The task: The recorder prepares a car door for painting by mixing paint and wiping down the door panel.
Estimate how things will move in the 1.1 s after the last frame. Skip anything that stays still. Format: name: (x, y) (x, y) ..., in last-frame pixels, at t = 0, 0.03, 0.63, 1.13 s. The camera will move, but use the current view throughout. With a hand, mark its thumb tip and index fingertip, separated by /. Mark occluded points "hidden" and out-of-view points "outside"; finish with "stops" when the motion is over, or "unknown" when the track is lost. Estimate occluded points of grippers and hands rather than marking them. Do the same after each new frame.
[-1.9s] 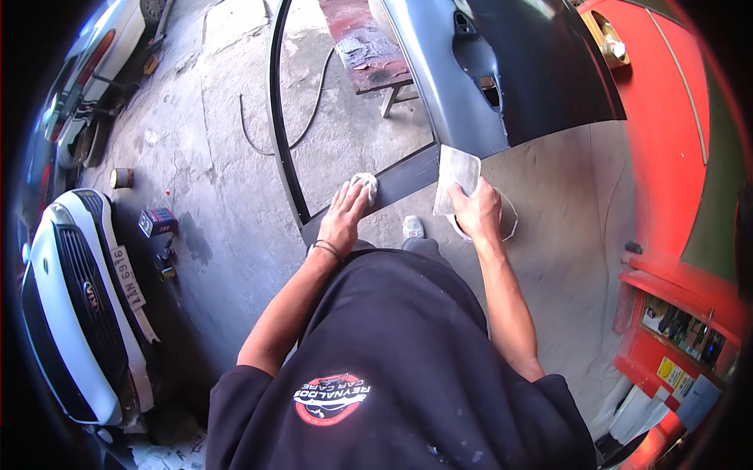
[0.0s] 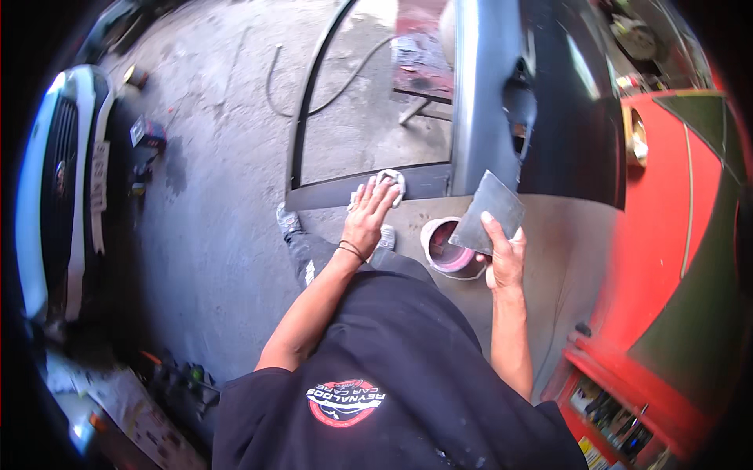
crumpled white rag: (391, 184) (375, 185) (265, 228) (160, 241)
gray sandpaper sheet: (487, 213) (484, 210) (271, 222) (204, 178)
left hand: (379, 212)/(398, 188) (365, 213)/(381, 187) (251, 236)/(255, 213) (149, 244)/(168, 220)
right hand: (486, 215)/(491, 209) (483, 213)/(487, 207) (292, 226)/(256, 219) (223, 172)/(198, 170)

